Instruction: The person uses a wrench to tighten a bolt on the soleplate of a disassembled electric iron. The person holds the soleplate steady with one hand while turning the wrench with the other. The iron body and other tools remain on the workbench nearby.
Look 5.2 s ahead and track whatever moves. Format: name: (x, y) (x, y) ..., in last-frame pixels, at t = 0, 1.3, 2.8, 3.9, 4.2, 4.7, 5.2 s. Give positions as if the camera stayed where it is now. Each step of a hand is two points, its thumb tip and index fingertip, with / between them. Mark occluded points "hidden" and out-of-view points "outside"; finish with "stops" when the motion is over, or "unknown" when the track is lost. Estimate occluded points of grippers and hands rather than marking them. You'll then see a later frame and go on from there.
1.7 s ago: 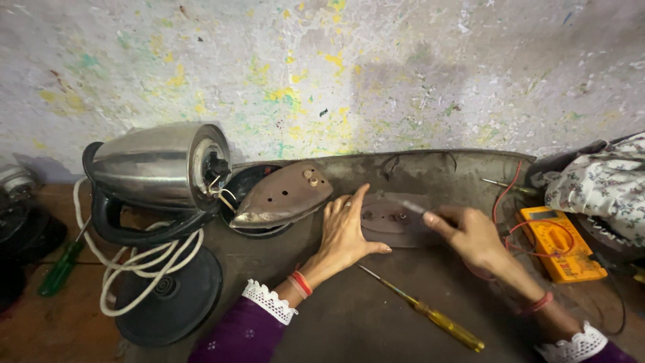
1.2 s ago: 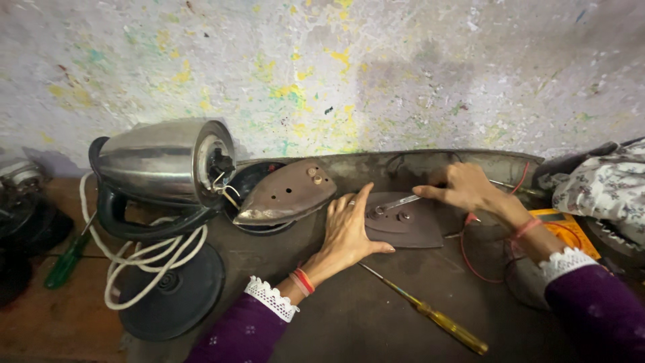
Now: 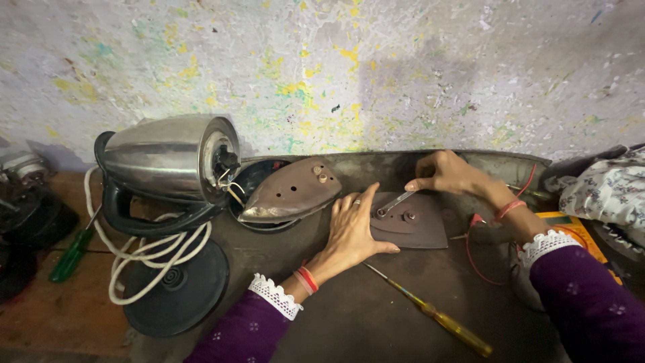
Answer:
small metal wrench: (397, 202) (398, 202) (410, 204) (412, 212) stops
right hand: (409, 190)/(424, 184) (438, 263)/(411, 179) (439, 261)/(443, 184) (437, 255)/(449, 201) (439, 254)/(451, 205) (431, 249)/(451, 213) (425, 222)/(440, 215)

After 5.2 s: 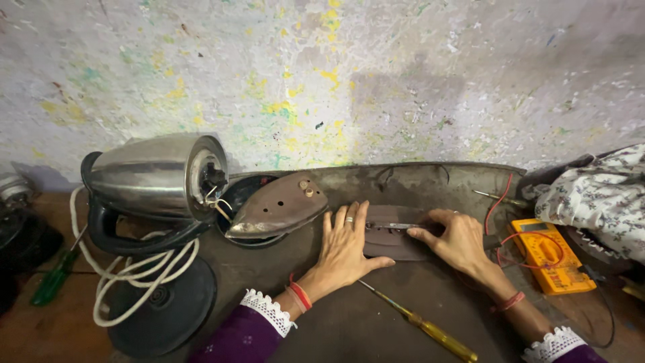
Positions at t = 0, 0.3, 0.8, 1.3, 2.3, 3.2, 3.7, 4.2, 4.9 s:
small metal wrench: (397, 226) (396, 224) (402, 221) (440, 192) (422, 202) (452, 206) (447, 206) (441, 206) (439, 212)
left hand: (391, 262)/(363, 202) (391, 257)/(366, 207) (391, 258)/(365, 205) (364, 223)/(365, 216) (359, 224)/(360, 221) (352, 226)/(351, 219) (353, 217)/(345, 197) (324, 218)/(286, 159) (318, 229)/(280, 160)
right hand: (411, 232)/(425, 224) (411, 230)/(431, 225) (415, 226)/(437, 221) (458, 204)/(468, 231) (442, 214)/(453, 237) (464, 212)/(475, 206) (464, 212)/(475, 208) (465, 214)/(477, 212) (459, 222)/(466, 216)

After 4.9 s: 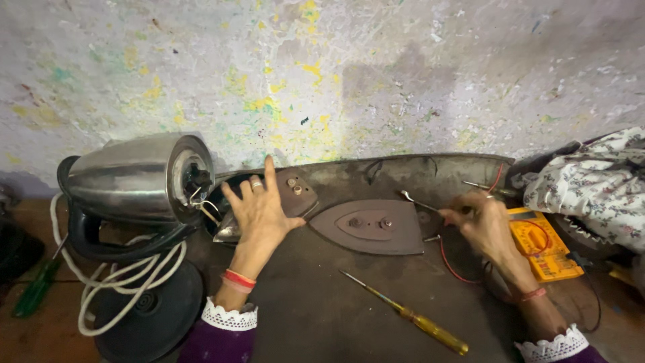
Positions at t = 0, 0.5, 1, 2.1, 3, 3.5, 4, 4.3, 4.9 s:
small metal wrench: (424, 205) (423, 203) (427, 205) (418, 204) (423, 206) (440, 217) (464, 229) (474, 232) (465, 227)
rusty metal iron cover with holes: (272, 202) (280, 195) (375, 211) (370, 220) (376, 219) (376, 222) (371, 222) (369, 213) (369, 213)
long metal screw: (430, 239) (430, 236) (436, 207) hidden hidden (448, 190) hidden hidden hidden
left hand: (304, 225)/(263, 157) (304, 221)/(261, 153) (381, 248)/(376, 168) (327, 234)/(335, 187) (366, 253)/(353, 180) (361, 254)/(357, 182) (366, 253)/(354, 182) (364, 236)/(339, 175) (359, 229)/(338, 180)
right hand: (444, 214)/(451, 207) (434, 240)/(434, 227) (441, 211)/(449, 203) (435, 221)/(428, 216) (438, 213)/(437, 203) (445, 197)/(448, 184) (374, 213)/(373, 206) (369, 202)/(370, 193) (367, 207)/(366, 197)

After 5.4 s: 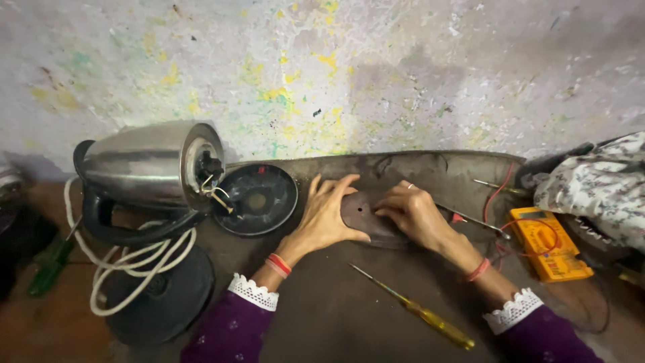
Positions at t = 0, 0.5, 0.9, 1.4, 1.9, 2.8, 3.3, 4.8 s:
small metal wrench: (472, 219) (470, 218) (469, 218) (468, 219) (467, 219) (466, 219) (469, 220) (422, 198)
left hand: (366, 240)/(355, 174) (367, 246)/(360, 177) (364, 248)/(360, 180) (348, 233)/(348, 179) (339, 239)/(349, 184) (342, 235)/(349, 195) (342, 234)/(349, 195) (381, 223)/(371, 208)
right hand: (383, 215)/(380, 208) (387, 215)/(381, 209) (388, 216)/(381, 211) (382, 217)/(378, 209) (380, 216)/(382, 208) (381, 218)/(376, 211) (380, 219)/(383, 209) (431, 219)/(431, 199)

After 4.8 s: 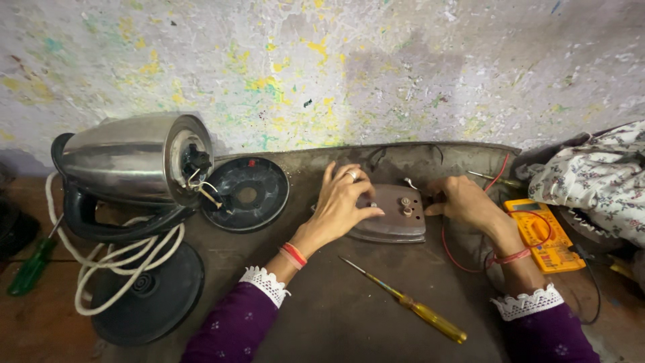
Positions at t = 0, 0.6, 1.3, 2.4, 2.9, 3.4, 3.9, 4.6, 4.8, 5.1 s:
small metal wrench: (419, 190) (419, 190) (419, 192) (468, 214) stops
long metal screw: hidden hidden hidden (363, 194) (371, 191) (379, 189) hidden hidden hidden hidden
left hand: (377, 216)/(367, 201) (375, 211)/(369, 204) (376, 211)/(368, 204) (363, 185)/(355, 181) (376, 196)/(363, 192) (374, 191)/(369, 185) (374, 234)/(368, 184) stops
right hand: (428, 212)/(428, 191) (430, 213)/(428, 196) (430, 209)/(430, 198) (380, 201)/(379, 192) (375, 210)/(374, 182) (384, 198)/(381, 181) (377, 201)/(378, 195) (375, 208)/(377, 201) stops

